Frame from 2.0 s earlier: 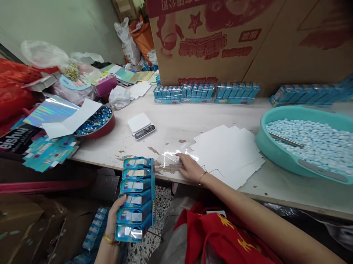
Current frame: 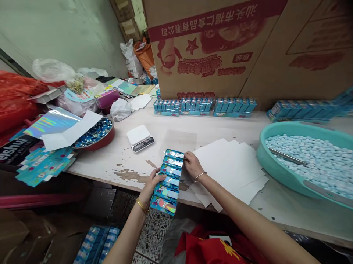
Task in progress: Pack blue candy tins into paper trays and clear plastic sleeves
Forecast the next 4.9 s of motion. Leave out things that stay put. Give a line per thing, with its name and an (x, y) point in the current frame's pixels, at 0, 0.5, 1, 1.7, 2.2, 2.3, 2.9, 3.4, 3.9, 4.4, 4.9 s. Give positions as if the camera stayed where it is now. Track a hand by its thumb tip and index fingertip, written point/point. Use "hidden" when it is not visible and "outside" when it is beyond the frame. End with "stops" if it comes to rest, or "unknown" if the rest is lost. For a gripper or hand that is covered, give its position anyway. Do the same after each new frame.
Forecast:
paper tray of blue candy tins: (168, 181) (166, 181) (166, 181) (166, 180) (164, 181) (163, 185) (167, 193) (164, 188) (170, 212) (154, 159) (154, 159)
clear plastic sleeve: (179, 144) (178, 143) (176, 140) (176, 144) (172, 148) (171, 153) (168, 166) (168, 182) (176, 209) (161, 167) (168, 154)
left hand: (166, 176)/(164, 170) (160, 159)/(162, 152) (162, 152)/(161, 154) (161, 160)/(164, 154) (158, 164)/(161, 158) (155, 167)/(158, 162) (158, 187)/(161, 185) (156, 211)/(160, 208) (169, 258)/(172, 262) (161, 195)/(148, 180) (171, 170)/(166, 162)
right hand: (185, 160)/(180, 161) (182, 155)/(180, 158) (179, 152)/(177, 155) (181, 167)/(183, 157) (182, 169)/(182, 174) (181, 173)/(181, 178) (183, 184)/(184, 190) (191, 204)/(193, 211) (208, 238)/(212, 245) (179, 188)/(183, 173) (191, 151)/(188, 137)

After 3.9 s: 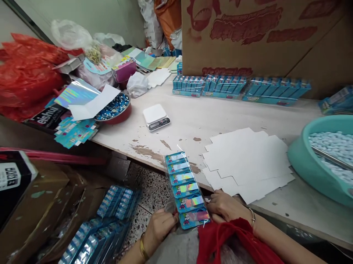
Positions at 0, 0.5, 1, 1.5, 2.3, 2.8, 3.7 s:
paper tray of blue candy tins: (186, 189) (177, 138) (177, 138) (170, 126) (165, 140) (166, 138) (169, 139)
clear plastic sleeve: (185, 186) (174, 147) (184, 135) (175, 131) (171, 144) stops
left hand: (176, 221)/(177, 224) (172, 172)/(160, 157) (185, 151)/(180, 143) (156, 129)/(155, 133) (143, 152)/(146, 155) (138, 145)/(155, 146) (148, 147)/(153, 145)
right hand: (211, 213)/(214, 219) (190, 169)/(196, 156) (209, 135)/(207, 120) (184, 144)/(184, 122) (193, 132)/(196, 122) (193, 136)/(201, 143) (194, 132)/(201, 140)

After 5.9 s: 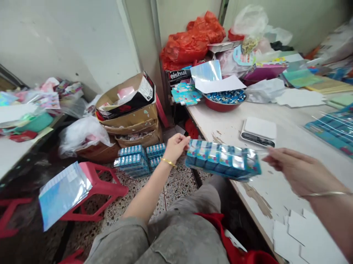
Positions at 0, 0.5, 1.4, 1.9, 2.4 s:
paper tray of blue candy tins: (223, 159) (158, 159) (158, 144) hidden hidden
clear plastic sleeve: (224, 159) (158, 159) (158, 144) hidden hidden
left hand: (193, 136)/(186, 142) (145, 157)/(142, 164) (164, 149)/(160, 148) (319, 194)/(325, 187) outside/(344, 204)
right hand: (267, 149)/(268, 155) (169, 151)/(171, 155) (170, 153)/(170, 152) (316, 246)/outside outside

